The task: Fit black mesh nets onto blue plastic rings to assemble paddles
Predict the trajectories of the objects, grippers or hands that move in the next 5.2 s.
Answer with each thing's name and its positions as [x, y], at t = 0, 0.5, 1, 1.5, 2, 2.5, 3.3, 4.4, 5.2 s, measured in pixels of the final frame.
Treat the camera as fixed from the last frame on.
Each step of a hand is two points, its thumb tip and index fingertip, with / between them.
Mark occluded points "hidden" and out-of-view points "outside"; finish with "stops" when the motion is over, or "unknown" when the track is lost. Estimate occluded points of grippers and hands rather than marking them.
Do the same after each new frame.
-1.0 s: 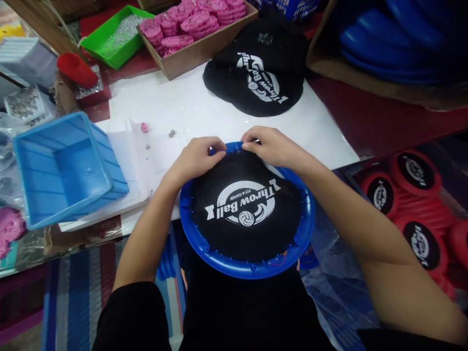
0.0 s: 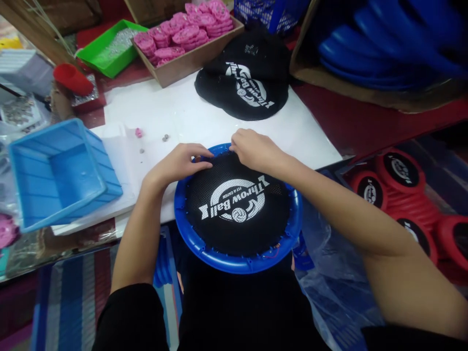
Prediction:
blue ring with black Throw Ball mesh net: [238, 208] [231, 207] [234, 218] [235, 220] [235, 219] [234, 219] [232, 215] stops
left hand: [212, 165]/[215, 160] [198, 168]/[184, 179] [217, 170]/[219, 166] [215, 165]/[214, 168] [217, 166]/[215, 170] [210, 162]/[212, 166] [207, 160]/[210, 163] [222, 176]/[215, 173] [209, 158]/[213, 163]
right hand: [231, 145]/[232, 150] [247, 173]/[243, 170] [236, 172]/[237, 176] [242, 166]/[240, 166] [244, 161]/[241, 165] [246, 158]/[237, 166] [238, 159]/[232, 164] [231, 168]/[225, 170] [229, 159]/[227, 162]

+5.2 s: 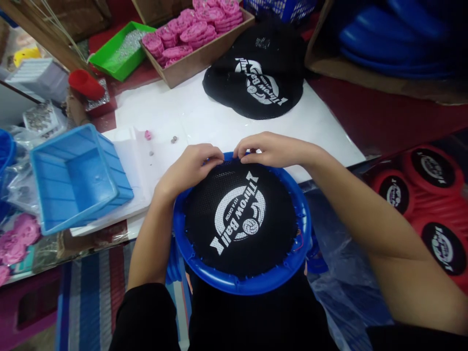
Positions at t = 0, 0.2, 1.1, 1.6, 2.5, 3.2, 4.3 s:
left hand: [220, 161]/[223, 165] [220, 158]/[223, 162] [223, 156]/[231, 155] [222, 155]/[228, 155] [218, 160]/[224, 163] [229, 157]/[233, 159] [243, 154]/[241, 158]
right hand: [241, 161]/[238, 164] [240, 158]/[237, 162] [235, 160]/[236, 164] [234, 153]/[239, 159] [240, 151]/[248, 148] [244, 156]/[246, 159] [246, 158]/[251, 160]

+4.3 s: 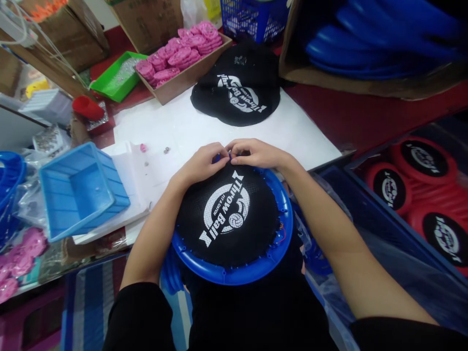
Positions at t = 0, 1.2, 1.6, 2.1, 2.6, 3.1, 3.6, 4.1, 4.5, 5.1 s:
left hand: [228, 159]/[227, 163] [226, 159]/[227, 162] [220, 162]/[226, 163] [223, 164]/[230, 164] [225, 166]/[231, 165] [224, 165]/[230, 165] [157, 248]/[154, 242] [200, 252]/[190, 238] [199, 255]/[191, 236] [202, 256]/[193, 241]
right hand: [230, 163]/[235, 164] [235, 160]/[239, 160] [232, 159]/[231, 160] [233, 162]/[235, 163] [241, 168]/[237, 169] [241, 167]/[234, 167] [238, 169]/[234, 172] [224, 168]/[218, 166] [215, 176]/[204, 175] [213, 174]/[206, 173]

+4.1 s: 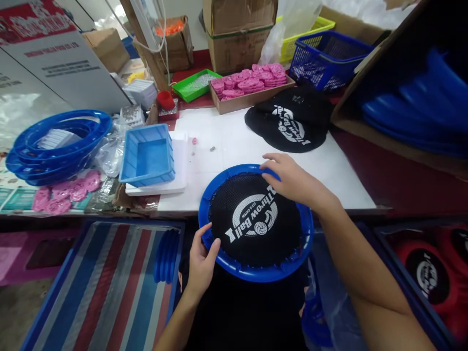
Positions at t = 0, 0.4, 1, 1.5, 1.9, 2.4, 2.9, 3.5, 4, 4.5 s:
blue ring with black Throw Ball mesh net: [255, 221] [256, 222] [257, 221] [256, 220] [256, 220] [256, 220] [256, 220] [255, 220] [255, 222] [260, 231]
left hand: [217, 237]/[209, 223] [216, 239]/[212, 222] [217, 241]/[212, 227] [215, 240]/[213, 229] [205, 234]/[207, 225] [208, 213]/[207, 213] [208, 214]/[208, 217] [209, 233]/[197, 220] [221, 243]/[211, 227] [233, 249]/[220, 230]
right hand: [261, 176]/[255, 173] [248, 181]/[239, 177] [247, 179]/[240, 177] [247, 178]/[240, 176] [248, 178]/[240, 176] [247, 178]/[238, 176] [247, 177]/[239, 176] [249, 176]/[239, 171] [248, 179]/[239, 178] [252, 176]/[242, 171]

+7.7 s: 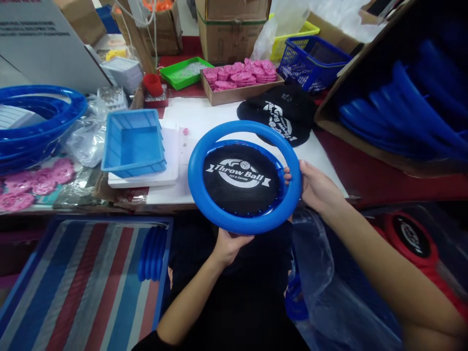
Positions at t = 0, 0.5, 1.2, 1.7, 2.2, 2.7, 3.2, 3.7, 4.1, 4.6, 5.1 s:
blue ring with black Throw Ball mesh net: [240, 181] [241, 185] [244, 178] [249, 193] [252, 192] [249, 192] [249, 192] [250, 192] [246, 192] [243, 189] [241, 192]
blue plastic cover ring: [244, 176] [242, 185] [250, 152] [246, 170] [251, 185] [248, 185] [248, 185] [249, 185] [245, 187] [243, 189] [241, 191]
left hand: [257, 235]/[244, 215] [253, 233]/[243, 211] [231, 196]/[240, 192] [285, 223]/[276, 201] [285, 222]/[276, 210] [285, 217]/[271, 199] [285, 218]/[275, 209] [285, 219]/[276, 212] [278, 220]/[270, 213] [236, 217]/[237, 217] [229, 228]/[221, 216]
right hand: [295, 157]/[289, 166] [292, 175]/[288, 169] [290, 189]/[279, 171] [300, 207]/[289, 178] [279, 230]/[262, 199] [277, 227]/[259, 194] [279, 232]/[259, 201] [282, 233]/[260, 202] [278, 232]/[253, 204] [254, 237]/[237, 232] [286, 214]/[294, 203]

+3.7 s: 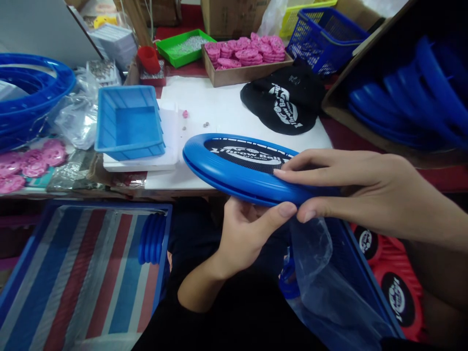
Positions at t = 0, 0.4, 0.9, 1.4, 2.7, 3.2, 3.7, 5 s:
blue ring with black Throw Ball mesh net: [257, 174] [253, 173] [245, 174] [241, 179] [243, 179] [232, 218] [228, 224] [240, 218]
blue plastic cover ring: [257, 166] [252, 168] [245, 174] [241, 178] [243, 178] [233, 211] [227, 221] [240, 215]
left hand: [295, 201]/[284, 194] [288, 201]/[277, 196] [238, 202]/[238, 203] [229, 214]/[221, 203] [222, 207]/[212, 192] [196, 221]/[190, 209] [179, 208]/[178, 207] [197, 205]/[195, 210]
right hand: [293, 214]/[268, 184] [286, 214]/[261, 186] [255, 223]/[238, 217] [287, 202]/[295, 191] [285, 199]/[279, 197] [285, 223]/[280, 202] [282, 220]/[276, 204] [279, 233]/[266, 208]

